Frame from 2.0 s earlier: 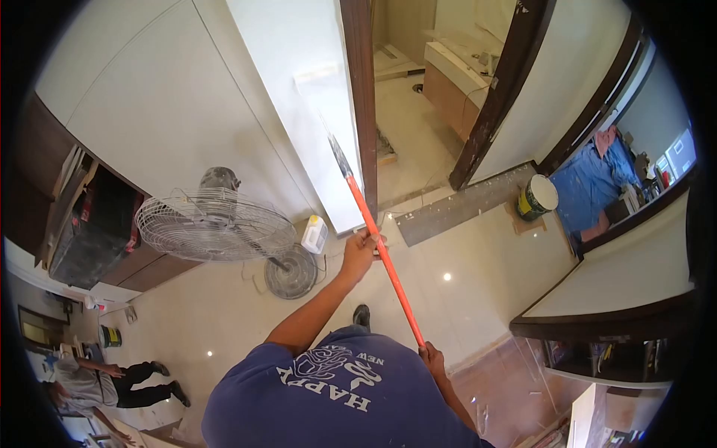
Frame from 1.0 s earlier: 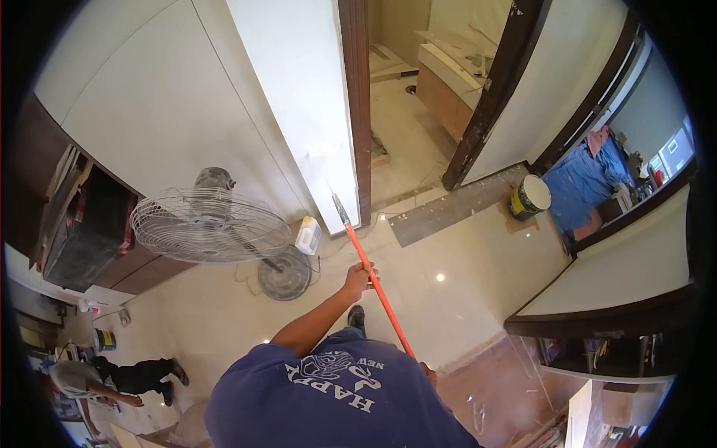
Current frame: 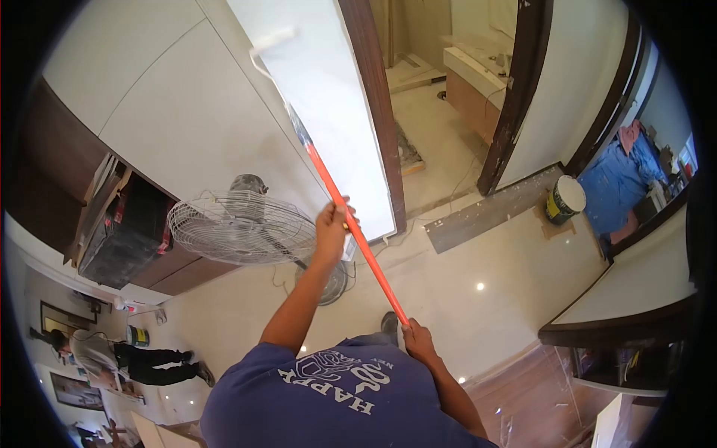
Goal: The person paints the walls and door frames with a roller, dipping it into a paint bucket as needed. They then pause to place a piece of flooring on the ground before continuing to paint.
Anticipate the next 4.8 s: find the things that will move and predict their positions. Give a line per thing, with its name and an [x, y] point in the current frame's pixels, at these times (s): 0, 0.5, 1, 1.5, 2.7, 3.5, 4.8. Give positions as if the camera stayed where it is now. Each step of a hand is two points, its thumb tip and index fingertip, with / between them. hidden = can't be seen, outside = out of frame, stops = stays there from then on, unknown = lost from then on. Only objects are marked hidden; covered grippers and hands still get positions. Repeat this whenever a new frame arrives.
paint roller on orange extension pole: [329, 185] [365, 263] [376, 283] [336, 203] [384, 273] [359, 136] [400, 263]
left hand: [342, 204]/[349, 201] [371, 274]/[375, 274] [378, 280]/[381, 281] [349, 223]/[356, 221] [389, 275]/[393, 277] [369, 158]/[378, 155] [415, 285]/[418, 288]
right hand: [404, 326]/[406, 330] [411, 374]/[415, 377] [413, 381]/[420, 383] [403, 335]/[406, 340] [428, 371]/[430, 378] [430, 306]/[431, 315] [429, 319]/[435, 332]

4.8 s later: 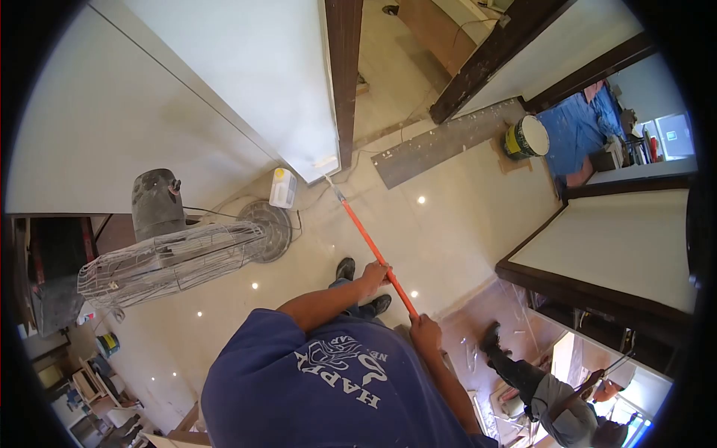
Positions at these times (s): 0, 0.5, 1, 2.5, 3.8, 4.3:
paint roller on orange extension pole: [369, 242] [368, 232] [364, 228] [355, 264] [345, 243] [339, 238]
left hand: [388, 265]/[391, 266] [387, 253]/[389, 257] [377, 244]/[379, 249] [376, 291]/[377, 287] [369, 276]/[372, 283] [346, 246]/[350, 252]
right hand: [414, 315]/[420, 324] [406, 301]/[414, 307] [396, 288]/[404, 295] [430, 379]/[433, 380] [392, 325]/[400, 330] [363, 286]/[370, 293]

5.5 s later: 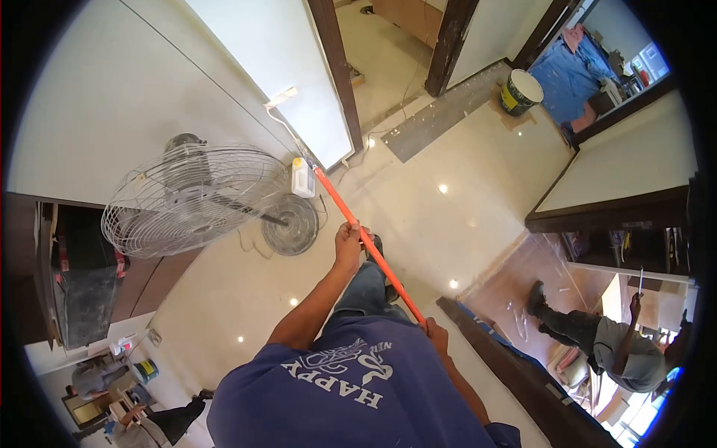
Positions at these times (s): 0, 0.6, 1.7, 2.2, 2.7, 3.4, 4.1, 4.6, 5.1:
paint roller on orange extension pole: [345, 211] [302, 138] [367, 200] [405, 205] [500, 171] [555, 114] [562, 94] [570, 79] [570, 61]
left hand: [357, 223]/[361, 224] [331, 183]/[334, 176] [394, 224]/[395, 229] [392, 205]/[392, 205] [412, 186]/[408, 191] [465, 98]/[453, 109] [521, 66]/[515, 69] [566, 72]/[569, 72] [570, 71]/[574, 71]
right hand: [419, 323]/[426, 327] [420, 301]/[423, 302] [406, 243]/[416, 251] [463, 260]/[466, 271] [514, 252]/[510, 264] [556, 155]/[550, 162] [573, 118]/[571, 126] [577, 77]/[575, 78] [578, 63]/[576, 65]

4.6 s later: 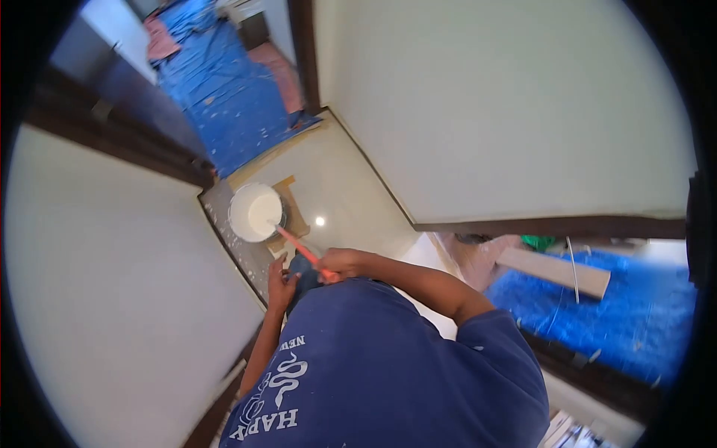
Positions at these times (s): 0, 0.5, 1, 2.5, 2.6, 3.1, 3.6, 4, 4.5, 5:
paint roller on orange extension pole: [294, 241] [281, 237] [286, 247] [321, 262] [325, 267] [327, 276] [330, 275] [317, 275] stops
left hand: [294, 271]/[288, 255] [290, 260]/[285, 245] [289, 276]/[284, 270] [412, 418]/[411, 414] [408, 426]/[408, 422] [412, 439]/[412, 436] [379, 410]/[379, 407] [358, 382]/[358, 381] [336, 357]/[337, 357] [352, 354]/[348, 351]
right hand: [314, 270]/[317, 276] [279, 260]/[285, 267] [277, 273]/[279, 276] [368, 338]/[372, 339] [369, 343]/[372, 343] [372, 357]/[373, 353] [372, 350]/[376, 348] [361, 338]/[363, 333] [348, 321]/[349, 314] [418, 313]/[419, 308]

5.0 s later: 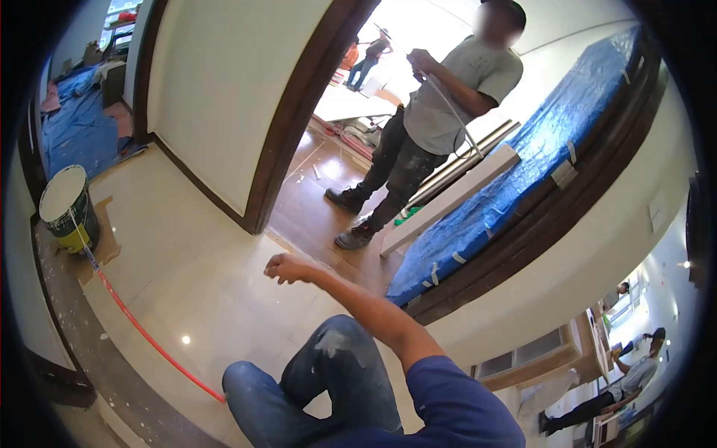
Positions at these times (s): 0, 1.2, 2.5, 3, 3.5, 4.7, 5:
paint-spattered grey flooring plank: [78, 330] [133, 429] hidden [339, 51] [441, 227] [417, 300] [399, 286]
left hand: outside/[225, 447] outside unknown
right hand: [266, 273]/[268, 273] [223, 443]/outside unknown

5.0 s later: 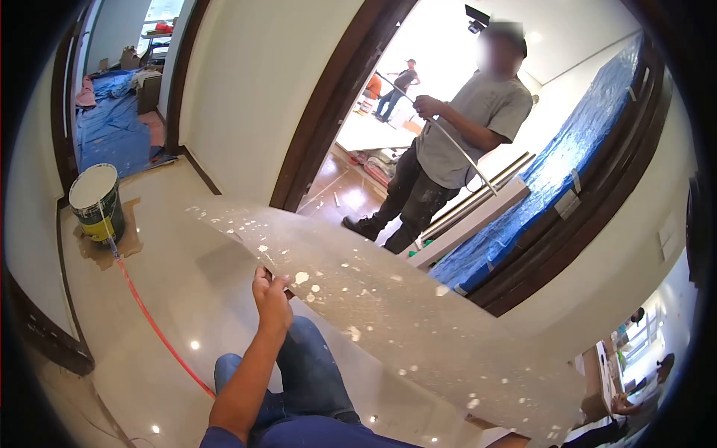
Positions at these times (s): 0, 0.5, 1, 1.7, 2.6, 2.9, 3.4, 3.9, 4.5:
paint-spattered grey flooring plank: [375, 308] [333, 318] [305, 293] [260, 277] [239, 254] [236, 257] [241, 251] [244, 250] [229, 254]
left hand: [286, 278]/[278, 258] [252, 281]/[247, 271] [240, 297]/[241, 298] [232, 353]/[227, 347] [249, 364]/[242, 354] [249, 364]/[242, 355] [252, 365]/[245, 356] [251, 365]/[243, 355] [277, 377]/[247, 354]
right hand: [524, 344]/[516, 335] [507, 372]/[500, 366] [469, 361]/[464, 353] [390, 365]/[384, 364] [340, 329]/[336, 327] [334, 360]/[332, 358] [333, 324]/[335, 327] [319, 325]/[321, 329] [297, 342]/[296, 324]

